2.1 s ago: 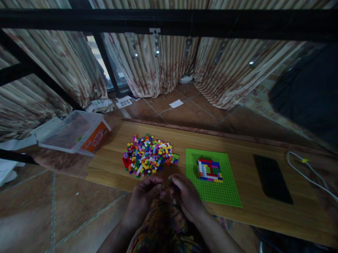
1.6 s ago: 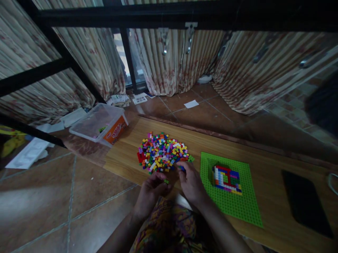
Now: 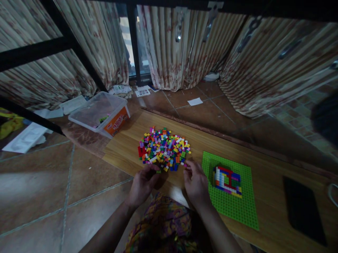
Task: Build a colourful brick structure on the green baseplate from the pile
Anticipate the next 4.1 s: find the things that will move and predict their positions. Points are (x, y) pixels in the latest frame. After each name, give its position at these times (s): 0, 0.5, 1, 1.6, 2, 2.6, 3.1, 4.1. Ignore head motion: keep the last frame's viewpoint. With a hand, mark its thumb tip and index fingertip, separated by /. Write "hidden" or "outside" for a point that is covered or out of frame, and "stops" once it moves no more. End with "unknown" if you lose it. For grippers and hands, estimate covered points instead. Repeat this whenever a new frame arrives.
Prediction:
small lime green brick: (158, 171) (174, 179) (209, 189) hidden hidden hidden hidden hidden
left hand: (159, 175)/(159, 172) (175, 183)/(174, 179) (206, 193)/(207, 180) (216, 173)/(216, 166) (215, 174)/(218, 166) (216, 178)/(220, 169) (218, 178)/(219, 168) (204, 190)/(208, 176)
right hand: (186, 170)/(184, 162) (182, 184)/(179, 176) (217, 192)/(209, 191) (238, 177)/(232, 173) (226, 170)/(222, 168) (226, 173)/(221, 167) (223, 175)/(221, 167) (229, 199)/(226, 188)

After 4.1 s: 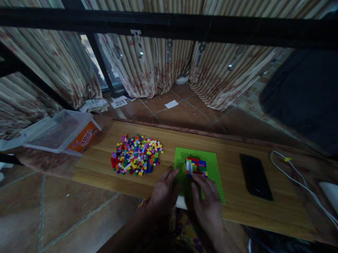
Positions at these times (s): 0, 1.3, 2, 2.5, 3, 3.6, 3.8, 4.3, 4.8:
small dark blue brick: hidden (157, 162) (161, 166) (197, 158) (198, 158) (198, 158) (199, 158) (197, 157) hidden
left hand: (177, 184)/(179, 171) (151, 186)/(157, 183) (151, 183)/(157, 182) (152, 181)/(156, 179) stops
right hand: (194, 186)/(192, 177) (157, 163)/(158, 159) (162, 168)/(159, 164) (196, 161)/(197, 158) (198, 161)/(196, 155) (199, 161)/(198, 155) (200, 161)/(199, 157) (198, 159)/(195, 157) (204, 156)/(203, 154)

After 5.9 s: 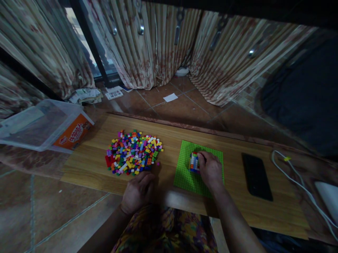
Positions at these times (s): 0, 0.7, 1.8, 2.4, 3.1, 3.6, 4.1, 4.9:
right hand: (199, 155)/(197, 155) (189, 171)/(186, 167) (157, 167)/(154, 164) (155, 166)/(152, 164) (196, 159)/(195, 158) (196, 157)/(196, 159) (196, 157)/(194, 160) (207, 159)/(203, 152)

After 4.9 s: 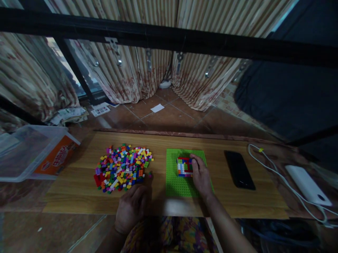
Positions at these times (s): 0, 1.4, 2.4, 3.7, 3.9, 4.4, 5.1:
small orange brick: hidden hidden hidden (145, 176) (159, 179) (186, 162) (183, 162)
left hand: (144, 194)/(148, 191) (143, 197)/(146, 200) (145, 197)/(147, 198) (144, 197)/(146, 199) (143, 197)/(146, 197) stops
right hand: (194, 161)/(190, 156) (147, 169)/(144, 164) (146, 176)/(141, 173) (147, 179)/(142, 172) (162, 182)/(159, 174) (186, 164)/(188, 162) (186, 168)/(185, 162)

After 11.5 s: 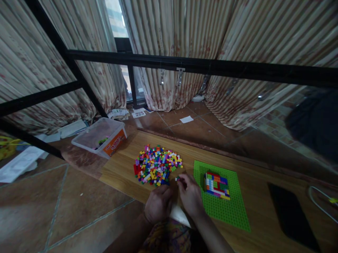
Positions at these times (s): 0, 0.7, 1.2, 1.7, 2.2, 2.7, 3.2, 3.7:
small yellow brick: hidden (177, 168) (176, 183) stops
long light blue brick: hidden hidden (164, 161) (164, 161) (164, 162) (165, 163) (181, 198) (181, 218)
left hand: (171, 198)/(173, 200) (171, 200)/(172, 202) (172, 200)/(173, 202) (171, 200)/(172, 201) (172, 200)/(172, 202) (172, 200)/(172, 202) (166, 202)/(172, 197) (187, 232)/(190, 228)
right hand: (181, 182)/(177, 177) (174, 167)/(171, 162) (170, 162)/(165, 158) (167, 161)/(163, 157) (169, 163)/(166, 163) (170, 163)/(167, 164) (185, 199)/(181, 190) (183, 211)/(183, 203)

